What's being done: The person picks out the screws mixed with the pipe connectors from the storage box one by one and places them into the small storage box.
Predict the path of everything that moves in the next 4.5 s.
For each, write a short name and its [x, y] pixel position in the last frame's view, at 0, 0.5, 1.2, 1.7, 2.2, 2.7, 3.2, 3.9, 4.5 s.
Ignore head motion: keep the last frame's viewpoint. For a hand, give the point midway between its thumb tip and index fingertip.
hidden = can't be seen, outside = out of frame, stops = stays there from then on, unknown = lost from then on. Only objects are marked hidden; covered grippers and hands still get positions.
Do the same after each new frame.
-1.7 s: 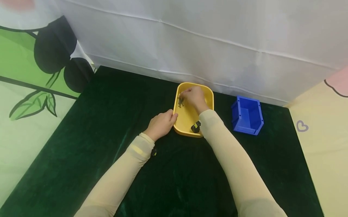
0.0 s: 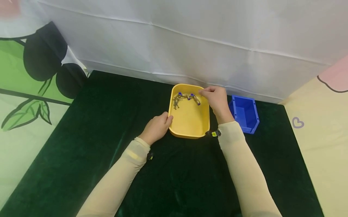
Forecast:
small silver screw: [200, 94] [214, 98] [245, 104] [249, 113] [246, 118] hidden hidden hidden hidden
right hand: [195, 93] [209, 95] [239, 101] [244, 109] [239, 114] [239, 113] [229, 102] [206, 91] [189, 89]

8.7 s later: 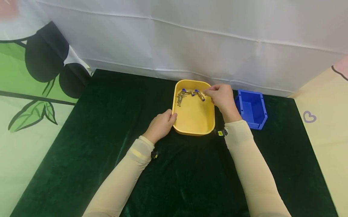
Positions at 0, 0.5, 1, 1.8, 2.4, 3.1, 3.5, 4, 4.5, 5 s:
small silver screw: [204, 91] [223, 91] [242, 98] [251, 105] [247, 111] hidden hidden hidden hidden hidden
right hand: [200, 92] [218, 95] [237, 101] [246, 107] [242, 113] [243, 110] [238, 104] [227, 97] [213, 93] [201, 89]

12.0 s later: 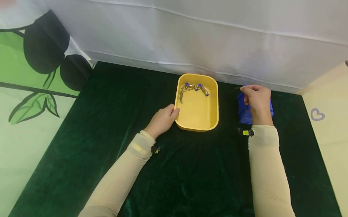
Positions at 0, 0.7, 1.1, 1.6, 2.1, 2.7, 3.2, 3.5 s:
small silver screw: [238, 88] [245, 92] [251, 98] [255, 106] [254, 111] [250, 119] hidden hidden
right hand: [235, 89] [245, 93] [249, 98] [255, 106] [253, 111] [256, 106] [239, 96] [221, 92]

